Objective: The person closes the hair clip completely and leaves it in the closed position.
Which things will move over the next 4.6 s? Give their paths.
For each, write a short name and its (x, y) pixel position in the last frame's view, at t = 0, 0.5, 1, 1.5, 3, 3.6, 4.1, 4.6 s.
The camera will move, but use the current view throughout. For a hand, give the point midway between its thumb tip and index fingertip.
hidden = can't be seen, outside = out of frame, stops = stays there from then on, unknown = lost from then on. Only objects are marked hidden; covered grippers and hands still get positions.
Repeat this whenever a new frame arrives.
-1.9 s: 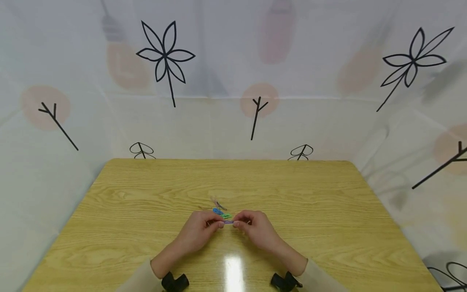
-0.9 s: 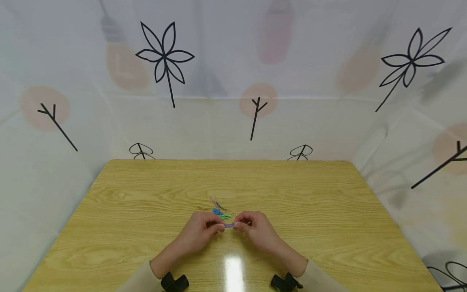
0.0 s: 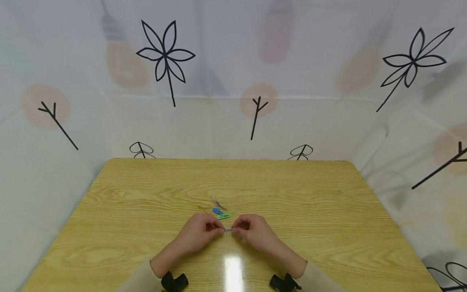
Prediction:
left hand: (230, 232) (230, 234) (225, 223) (226, 219) (228, 220) (229, 217) stops
right hand: (238, 231) (238, 234) (240, 221) (234, 216) (237, 218) (236, 215) stops

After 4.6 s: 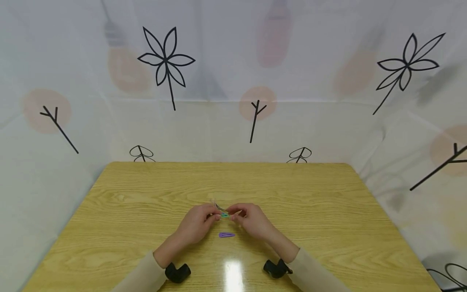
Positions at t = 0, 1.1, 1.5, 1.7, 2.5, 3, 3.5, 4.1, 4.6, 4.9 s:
green hair clip: (225, 217) (226, 218) (226, 219) (226, 220) (226, 230) stops
left hand: (227, 218) (229, 219) (229, 221) (229, 222) (229, 232) (229, 232) (226, 226) (221, 215) (223, 220) (223, 222)
right hand: (235, 215) (237, 218) (237, 219) (237, 220) (236, 231) (236, 232) (237, 223) (232, 216) (230, 222) (230, 224)

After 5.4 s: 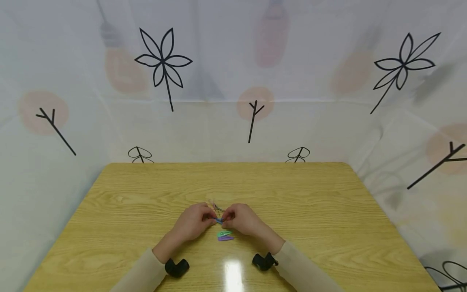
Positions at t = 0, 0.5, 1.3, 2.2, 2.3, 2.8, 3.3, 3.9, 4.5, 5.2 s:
right hand: (228, 225) (228, 223) (229, 218) (232, 214) (232, 213) (233, 214) (233, 214) (235, 216) stops

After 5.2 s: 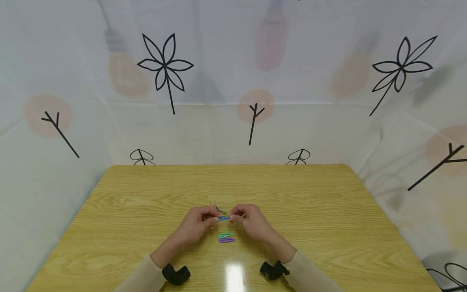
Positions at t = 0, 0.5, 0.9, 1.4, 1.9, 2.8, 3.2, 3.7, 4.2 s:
blue hair clip: (224, 219) (223, 218) (223, 218) (223, 219) (224, 219) (225, 225) stops
left hand: (226, 220) (225, 221) (225, 219) (224, 220) (226, 222) (227, 227) stops
right hand: (237, 219) (236, 219) (236, 218) (235, 219) (237, 219) (236, 227) stops

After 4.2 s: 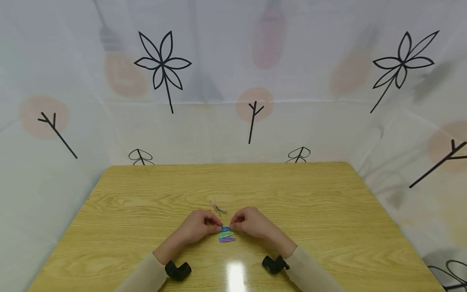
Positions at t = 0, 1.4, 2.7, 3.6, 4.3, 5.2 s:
left hand: (227, 228) (224, 211) (225, 211) (226, 209) stops
right hand: (236, 228) (236, 214) (232, 214) (234, 211) (236, 209) (237, 207)

